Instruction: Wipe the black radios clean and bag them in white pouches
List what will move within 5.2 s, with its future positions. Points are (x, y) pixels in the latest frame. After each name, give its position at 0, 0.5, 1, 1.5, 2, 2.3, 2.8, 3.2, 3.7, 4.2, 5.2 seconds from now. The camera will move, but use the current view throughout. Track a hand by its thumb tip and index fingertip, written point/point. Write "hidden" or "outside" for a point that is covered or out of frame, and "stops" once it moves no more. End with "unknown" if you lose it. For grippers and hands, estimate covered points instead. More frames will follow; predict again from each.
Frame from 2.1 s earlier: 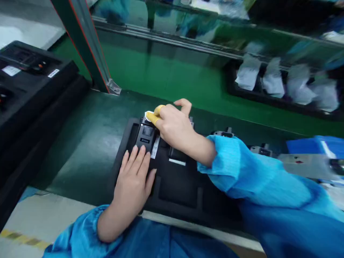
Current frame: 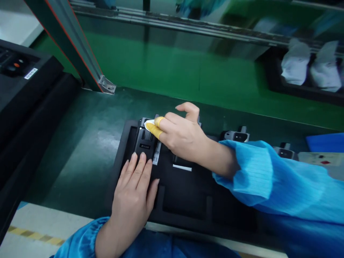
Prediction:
small white wiping cloth: (148, 125) (142, 117) (156, 134) (150, 146) (148, 147) (138, 143) (138, 144) (148, 144) (160, 145) (147, 148) (192, 187)
right hand: (158, 128)/(155, 130) (151, 123)/(148, 127) (168, 138)/(164, 143) (159, 151)/(156, 154) (158, 152)/(155, 154) (148, 148)/(147, 153) (147, 149)/(148, 153) (158, 147)/(156, 152) (171, 150)/(169, 154) (156, 152)/(154, 156) (210, 198)/(198, 201)

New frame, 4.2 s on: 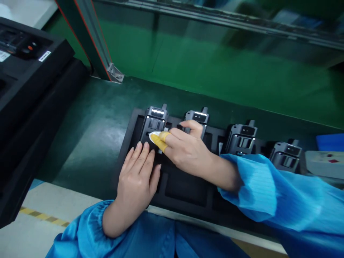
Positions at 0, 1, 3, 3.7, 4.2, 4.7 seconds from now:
small white wiping cloth: (153, 136) (195, 176) (206, 170) (166, 106) (164, 114) (191, 170)
right hand: (163, 139)/(160, 144) (212, 186)/(200, 189) (216, 178)/(204, 176) (177, 107)/(169, 116) (176, 117)/(172, 128) (213, 179)/(190, 176)

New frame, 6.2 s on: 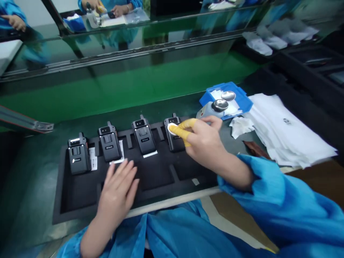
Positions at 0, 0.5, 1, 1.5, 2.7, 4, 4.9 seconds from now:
small white wiping cloth: (171, 128) (138, 120) (172, 123) (187, 146) (202, 136) (210, 140) (210, 140)
black handheld radio: (175, 135) (175, 135) (175, 135) (175, 135) (175, 135) (171, 125) (175, 128)
left hand: (134, 179)/(137, 169) (155, 167)/(154, 155) (154, 166)/(155, 155) (155, 167)/(156, 157) (91, 167)/(63, 157) (56, 167)/(80, 148) (88, 176)/(74, 162)
right hand: (185, 132)/(171, 133) (144, 122)/(143, 126) (181, 127)/(175, 131) (197, 156)/(190, 158) (184, 155)/(190, 134) (181, 127)/(174, 127) (180, 143)/(186, 126)

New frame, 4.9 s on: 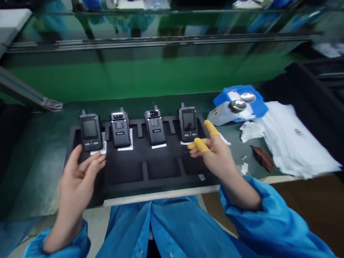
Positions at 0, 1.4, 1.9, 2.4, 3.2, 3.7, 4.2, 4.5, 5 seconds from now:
small white wiping cloth: (225, 140) (225, 140) (222, 135) (240, 101) (189, 127) (188, 121) (192, 136) (188, 115) (186, 145)
left hand: (99, 157)/(84, 142) (117, 141)/(118, 134) (148, 158)/(140, 142) (204, 171)/(199, 152) (207, 170)/(192, 146) (205, 169)/(192, 147) (203, 169)/(193, 146) (203, 169)/(192, 146) (192, 168)/(195, 160)
right hand: (193, 137)/(200, 122) (161, 140)/(161, 129) (223, 138)/(216, 133) (257, 101)/(241, 104) (193, 126)/(184, 128) (193, 122)/(184, 124) (202, 137)/(188, 138) (196, 117)/(184, 120) (194, 144)/(187, 147)

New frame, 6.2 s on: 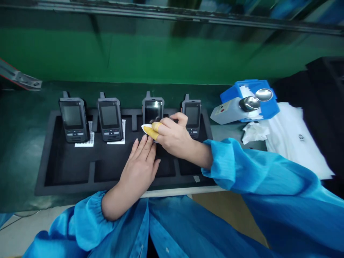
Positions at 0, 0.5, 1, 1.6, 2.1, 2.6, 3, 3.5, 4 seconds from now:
small white wiping cloth: (146, 128) (154, 103) (150, 109) (138, 129) (104, 124) (106, 132) (117, 130) (113, 104) (109, 135)
left hand: (158, 157)/(156, 143) (157, 157)/(156, 143) (157, 157)/(155, 144) (128, 159)/(129, 153) (122, 158)/(119, 143) (121, 157)/(120, 144) (121, 157)/(120, 144) (121, 157)/(121, 144) (109, 162)/(114, 156)
right hand: (152, 130)/(148, 130) (160, 105)/(156, 109) (158, 115)/(152, 116) (146, 132)/(142, 133) (109, 126)/(110, 128) (111, 128)/(112, 129) (123, 129)/(121, 131) (118, 104)/(119, 111) (114, 135)/(115, 136)

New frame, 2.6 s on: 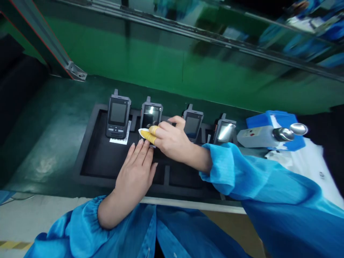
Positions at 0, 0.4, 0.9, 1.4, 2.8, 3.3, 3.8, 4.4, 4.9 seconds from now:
small white wiping cloth: (142, 133) (152, 133) (154, 107) (145, 136) (112, 126) (110, 109) (127, 107) (122, 115) (107, 128)
black handheld radio: (118, 117) (118, 117) (118, 117) (118, 117) (118, 117) (118, 117) (118, 117) (118, 117) (110, 107)
left hand: (154, 160)/(152, 147) (154, 160)/(153, 147) (154, 161)/(154, 147) (148, 163)/(152, 158) (122, 153)/(121, 140) (122, 153)/(122, 141) (123, 153)/(123, 140) (120, 155)/(122, 141) (96, 158)/(95, 146)
right hand: (150, 130)/(146, 131) (160, 133)/(153, 134) (160, 108)/(156, 115) (153, 138)/(148, 138) (116, 122)/(121, 125) (115, 113)/(120, 120) (132, 113)/(129, 118) (126, 121)/(125, 123) (119, 130)/(111, 135)

